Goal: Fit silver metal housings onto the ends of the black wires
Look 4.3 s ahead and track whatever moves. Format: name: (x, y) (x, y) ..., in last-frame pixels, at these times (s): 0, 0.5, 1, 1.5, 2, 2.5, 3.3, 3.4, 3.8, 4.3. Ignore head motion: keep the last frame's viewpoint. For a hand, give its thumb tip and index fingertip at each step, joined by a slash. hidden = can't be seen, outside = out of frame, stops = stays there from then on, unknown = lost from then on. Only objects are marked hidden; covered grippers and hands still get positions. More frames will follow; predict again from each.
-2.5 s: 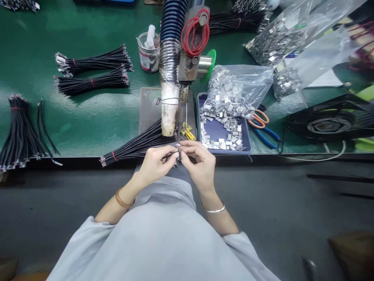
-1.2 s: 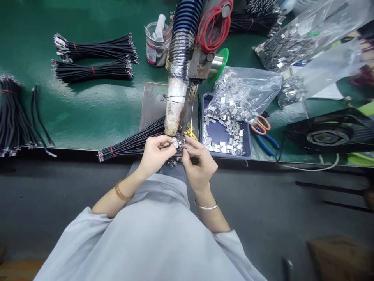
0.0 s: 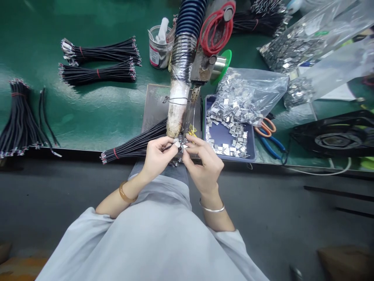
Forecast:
yellow taped clip tool: (192, 131) (192, 131) (192, 131) (193, 132) (194, 141) (197, 143) (191, 135) stops
silver metal housing: (183, 145) (183, 145) (183, 146) (187, 169) (175, 153) (183, 150) (185, 149) (185, 150) (183, 150) (183, 147)
left hand: (180, 144)/(180, 149) (181, 146)/(179, 150) (182, 150)/(182, 153) (179, 167)/(181, 171) (166, 155)/(168, 157) (162, 158)/(166, 160) (177, 152)/(176, 158) (180, 151)/(179, 156) (182, 148)/(181, 151) (180, 147)/(182, 149)
right hand: (185, 149)/(183, 154) (185, 148)/(182, 152) (188, 151)/(187, 156) (191, 134)/(197, 140) (190, 146)/(200, 157) (190, 148)/(200, 162) (208, 149)/(208, 146) (199, 153)/(198, 154) (187, 150)/(185, 155) (187, 149)/(184, 152)

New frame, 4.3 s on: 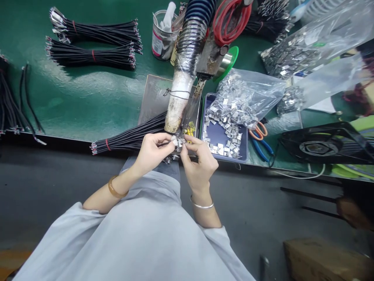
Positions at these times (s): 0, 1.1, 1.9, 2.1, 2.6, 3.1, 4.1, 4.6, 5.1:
bundle of black wires with red band: (132, 137) (132, 137) (132, 136) (132, 137) (132, 137) (128, 138) (143, 134) stops
silver metal housing: (181, 143) (180, 146) (180, 144) (179, 144) (179, 144) (178, 154) stops
left hand: (177, 143)/(178, 145) (176, 151)/(177, 157) (174, 142)/(177, 147) (175, 141)/(177, 146) (175, 143)/(177, 149) (165, 143)/(163, 142) (147, 108)/(148, 103) (169, 87)/(172, 86) (168, 80)/(164, 86)
right hand: (184, 145)/(181, 149) (185, 143)/(187, 148) (182, 144)/(180, 149) (182, 143)/(180, 148) (182, 146)/(182, 153) (198, 145)/(197, 149) (187, 152)/(186, 156) (199, 151)/(199, 155) (199, 152)/(196, 156)

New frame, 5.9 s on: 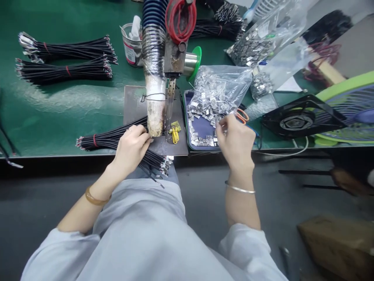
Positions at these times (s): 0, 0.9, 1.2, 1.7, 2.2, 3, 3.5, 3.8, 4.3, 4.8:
silver metal housing: hidden hidden hidden (209, 128) (197, 150) (166, 149) (167, 146) (167, 151) (167, 145) (168, 143)
left hand: (150, 136)/(150, 141) (152, 139)/(154, 142) (153, 142)/(156, 145) (163, 151)/(164, 154) (162, 151)/(165, 153) (164, 152)/(166, 157) (162, 150)/(162, 157) (164, 152)/(162, 158) (162, 147)/(166, 152) (163, 146)/(168, 149)
right hand: (215, 125)/(217, 127) (207, 100)/(206, 102) (212, 115)/(216, 120) (207, 126)/(207, 129) (198, 141)/(204, 147) (169, 152)/(166, 154) (170, 150)/(168, 152) (171, 157)/(169, 156) (170, 154)/(170, 157) (174, 151)/(175, 153)

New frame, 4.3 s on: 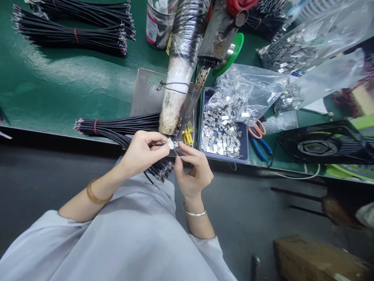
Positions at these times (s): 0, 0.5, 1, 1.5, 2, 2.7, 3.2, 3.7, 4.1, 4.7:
silver metal housing: (176, 144) (177, 143) (178, 150) (173, 147) (185, 150) (174, 146) (177, 145) (180, 143) stops
left hand: (169, 146)/(173, 152) (171, 145)/(175, 149) (171, 153)/(172, 155) (172, 151)/(170, 154) (172, 152)/(170, 156) (171, 148)/(172, 154) (171, 147)/(176, 151) (171, 145)/(177, 148) (173, 142)/(177, 147) (172, 147)/(178, 150)
right hand: (176, 155)/(177, 159) (181, 152)/(183, 155) (181, 152)/(178, 161) (188, 153)/(188, 161) (184, 152)/(185, 157) (175, 160)/(174, 164) (180, 151)/(179, 154) (180, 151)/(179, 154) (179, 149)/(178, 152) (181, 153)/(182, 155)

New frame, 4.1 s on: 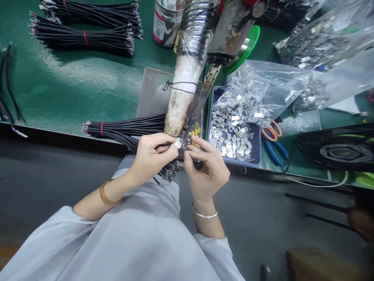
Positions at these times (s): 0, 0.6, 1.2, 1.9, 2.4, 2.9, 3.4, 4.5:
silver metal housing: (185, 143) (186, 144) (185, 144) (184, 149) (182, 159) (181, 151) (183, 144) (180, 162)
left hand: (178, 143)/(182, 149) (177, 148)/(184, 152) (176, 146)/(185, 152) (178, 150)/(184, 155) (175, 158)/(174, 162) (171, 151)/(174, 159) (175, 145)/(176, 152) (169, 146)/(169, 153)
right hand: (184, 150)/(184, 153) (187, 154)/(188, 157) (185, 151)/(186, 156) (185, 154)/(186, 156) (187, 154)/(189, 157) (205, 160)/(209, 156) (183, 150)/(183, 152) (225, 140)/(229, 147)

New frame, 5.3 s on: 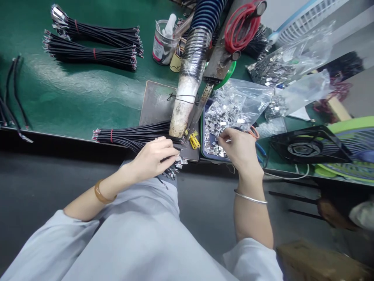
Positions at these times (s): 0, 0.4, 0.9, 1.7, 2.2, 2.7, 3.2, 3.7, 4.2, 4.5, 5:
silver metal housing: hidden (218, 139) (225, 138) (184, 148) (191, 147) (184, 147) (186, 144) (187, 144) (187, 145) (186, 147) (189, 144)
left hand: (178, 154)/(176, 158) (177, 153)/(175, 162) (178, 151)/(179, 154) (179, 153)/(179, 158) (180, 153)/(179, 157) (183, 149)/(183, 156) (183, 147)/(184, 152) (182, 148)/(184, 152) (182, 148)/(184, 153) (182, 150)/(184, 155) (182, 148)/(185, 151)
right hand: (220, 139)/(221, 143) (219, 138)/(218, 142) (226, 137)/(226, 143) (185, 152)/(184, 153) (194, 156)/(192, 153) (187, 156)/(188, 158) (187, 150)/(188, 152) (187, 150)/(189, 154) (188, 151)/(190, 153) (217, 155)/(224, 150) (188, 149)/(189, 152)

